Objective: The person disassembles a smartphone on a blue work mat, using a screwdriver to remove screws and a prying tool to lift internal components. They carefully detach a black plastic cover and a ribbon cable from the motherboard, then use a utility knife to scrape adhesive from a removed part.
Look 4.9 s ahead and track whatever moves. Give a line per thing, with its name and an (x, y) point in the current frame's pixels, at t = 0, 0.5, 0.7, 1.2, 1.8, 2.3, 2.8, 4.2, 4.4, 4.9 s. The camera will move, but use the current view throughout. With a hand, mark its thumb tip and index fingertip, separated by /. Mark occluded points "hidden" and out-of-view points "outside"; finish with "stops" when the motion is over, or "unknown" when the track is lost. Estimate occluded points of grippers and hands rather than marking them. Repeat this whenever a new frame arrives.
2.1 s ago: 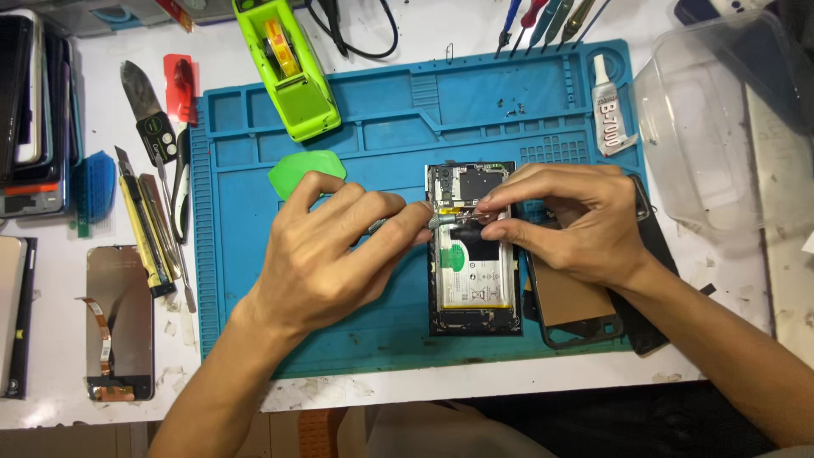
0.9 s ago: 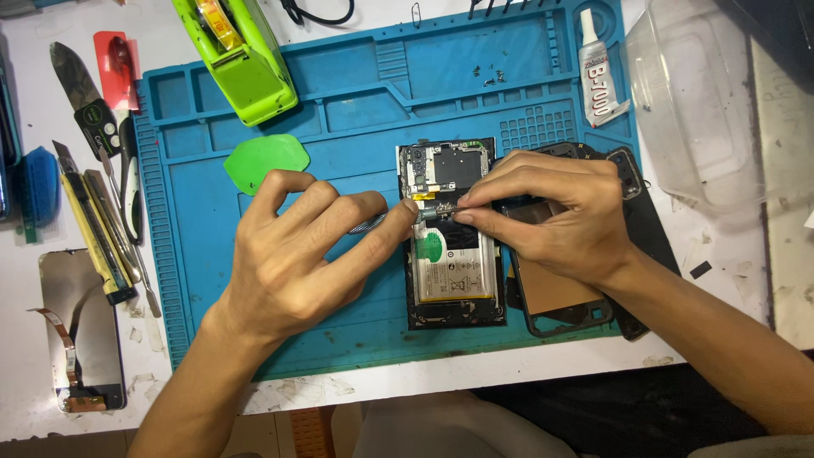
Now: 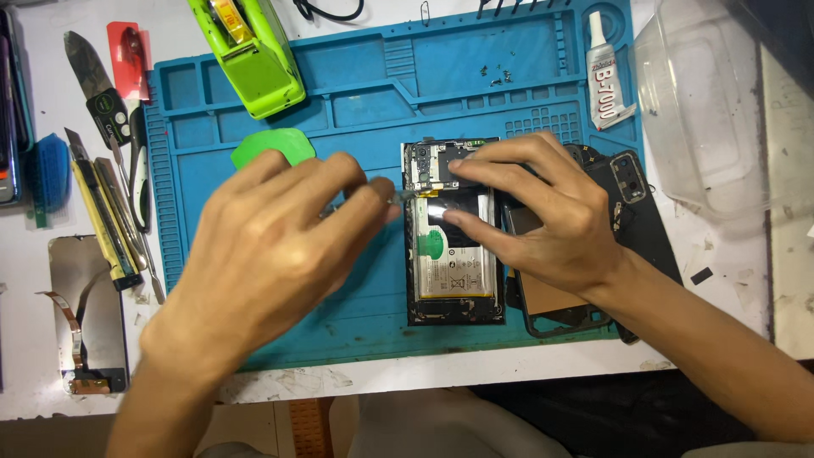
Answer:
left hand: (394, 201)/(371, 198) (341, 164)/(340, 198) (358, 155)/(339, 179) (344, 151)/(359, 179) (367, 160)/(378, 164) (398, 165)/(419, 151) (418, 156)/(407, 181) (406, 164)/(417, 137) (402, 150)/(413, 176) (397, 161)/(430, 159)
right hand: (443, 213)/(458, 166) (447, 207)/(434, 180) (448, 209)/(433, 183) (447, 206)/(427, 185) (451, 206)/(433, 190) (460, 211)/(448, 198) (462, 217)/(446, 204) (462, 210)/(437, 195) (464, 213)/(442, 198) (461, 217)/(442, 201)

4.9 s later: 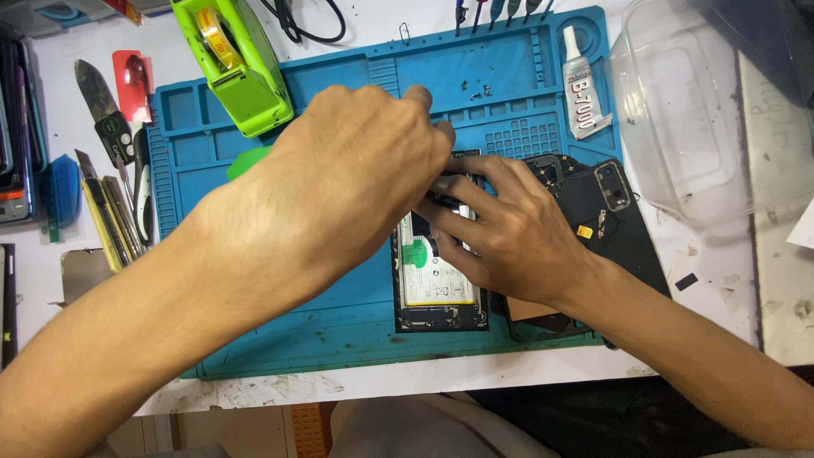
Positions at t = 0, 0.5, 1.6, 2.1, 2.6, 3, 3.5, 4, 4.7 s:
silver precision screwdriver: hidden hidden hidden hidden hidden (347, 133) (376, 179) (382, 182) hidden
left hand: (375, 167)/(407, 165) (390, 156)/(387, 188) (404, 179)/(394, 200) (399, 165)/(388, 192) (383, 169)/(387, 197) (337, 138)/(287, 157) (374, 186)/(330, 192) (356, 180)/(333, 193) (407, 142)/(386, 154)
right hand: (438, 220)/(418, 204) (437, 219)/(421, 206) (440, 218)/(429, 210) (441, 218)/(420, 205) (439, 214)/(427, 207) (429, 216)/(416, 201) (430, 214)/(402, 191) (429, 215)/(407, 192) (458, 210)/(438, 199)

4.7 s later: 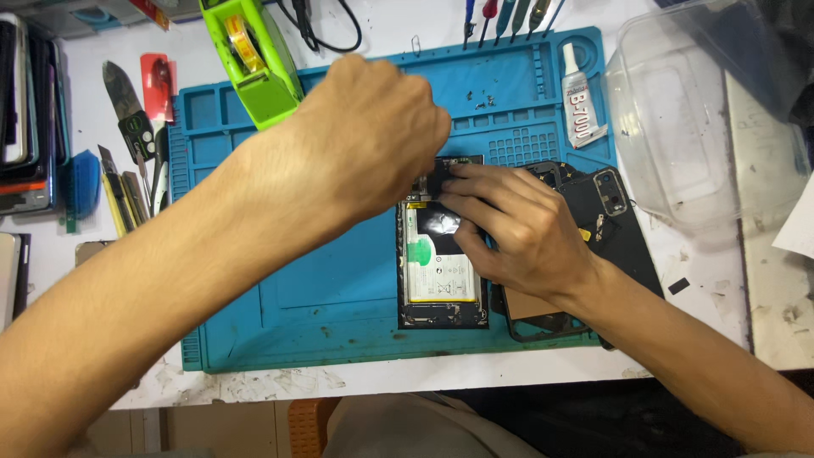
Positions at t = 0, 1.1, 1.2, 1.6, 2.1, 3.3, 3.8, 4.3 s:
left hand: (415, 146)/(396, 156) (378, 148)/(383, 166) (381, 149)/(386, 165) (382, 150)/(389, 166) (382, 144)/(383, 163) (386, 148)/(397, 166) (410, 165)/(407, 175) (418, 142)/(415, 174)

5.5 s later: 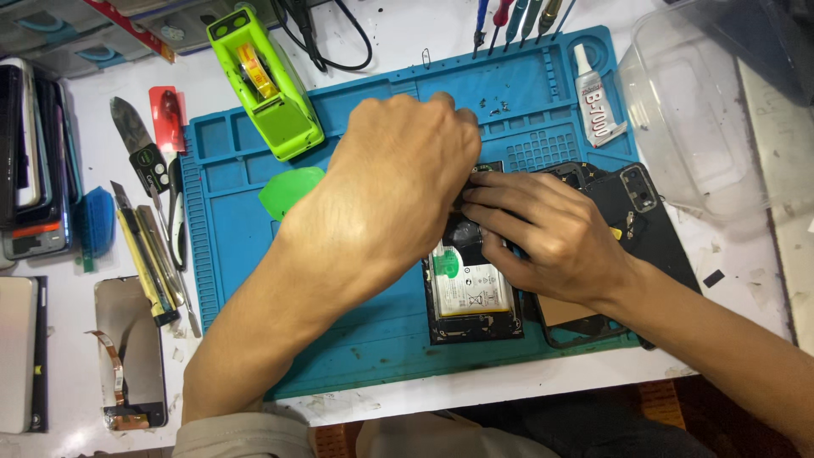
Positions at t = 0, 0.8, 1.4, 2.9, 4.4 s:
silver precision screwdriver: hidden hidden hidden (380, 203) (407, 179)
black plastic motherboard cover with film flap: (463, 223) (463, 223) (463, 223) (463, 223) (459, 184)
left hand: (426, 166)/(444, 158) (425, 156)/(443, 184) (414, 167)/(435, 180) (393, 210)/(383, 200) (429, 203)/(429, 171)
right hand: (484, 220)/(464, 210) (482, 225)/(464, 207) (470, 214)/(458, 202) (482, 233)/(450, 201) (473, 195)/(471, 166)

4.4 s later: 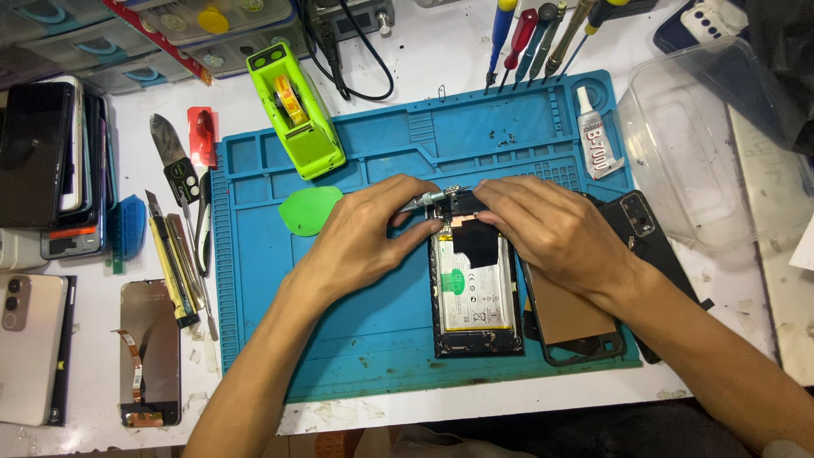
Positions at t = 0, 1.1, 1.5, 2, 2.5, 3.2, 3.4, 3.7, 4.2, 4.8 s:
silver precision screwdriver: (420, 202) (411, 181) (401, 168) (413, 177) (416, 177) (409, 189) (412, 189) (416, 191) (450, 225) (457, 203)
black plastic motherboard cover with film flap: (468, 210) (473, 165) (472, 165) (474, 170) (477, 172) (476, 189) (470, 186) (468, 184) (471, 167) (479, 171)
left hand: (439, 225)/(440, 196) (413, 183)/(404, 192) (404, 175)/(398, 184) (441, 190)/(435, 182) (441, 188)/(435, 186) (444, 195)/(438, 186) (450, 196)/(441, 180) (446, 196)/(437, 180) (433, 190)/(445, 186) (428, 189)/(438, 170)
right hand: (479, 219)/(478, 193) (501, 180)/(502, 159) (499, 180)/(502, 162) (502, 182)/(503, 168) (506, 183)/(503, 173) (512, 183)/(504, 181) (511, 184)/(502, 182) (510, 183)/(502, 177) stops

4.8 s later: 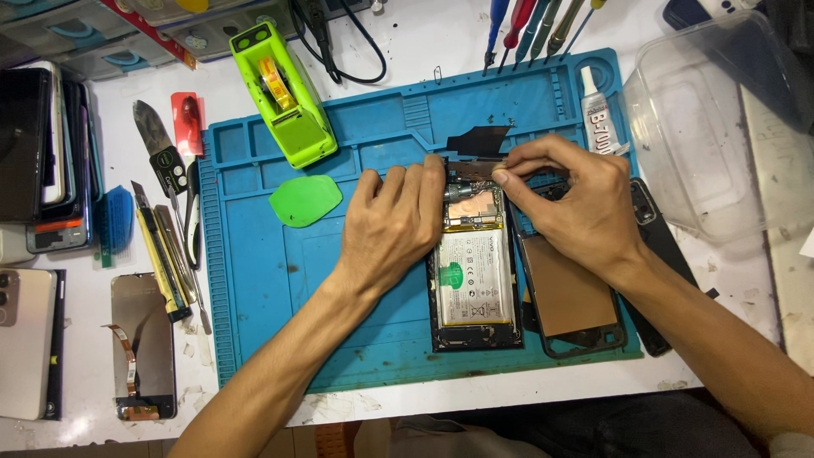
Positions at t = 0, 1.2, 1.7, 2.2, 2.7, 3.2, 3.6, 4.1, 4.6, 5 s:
silver precision screwdriver: (453, 193) (428, 184) (414, 185) (409, 185) (415, 190) (389, 234) (390, 243) (390, 248) (410, 290) (427, 271)
black plastic motherboard cover with film flap: (474, 162) (474, 164) (474, 176) (481, 197) (486, 176) (509, 224) (510, 230) (509, 232) (497, 227) (494, 243)
left hand: (423, 179)/(433, 158) (420, 180)/(425, 171) (432, 192)/(440, 175) (434, 191)/(442, 178) (443, 195)/(435, 185) (460, 236)/(450, 209) (462, 245)/(450, 215) (463, 240)/(450, 218) (430, 230)/(436, 208) (427, 227)/(430, 220)
right hand: (503, 173)/(505, 164) (505, 169)/(507, 163) (510, 179)/(509, 167) (490, 192)/(501, 191) (495, 182)/(523, 172) (566, 209)/(534, 213) (516, 234)/(527, 215) (490, 245)/(520, 220) (490, 244)/(524, 215) (495, 257)/(487, 244)

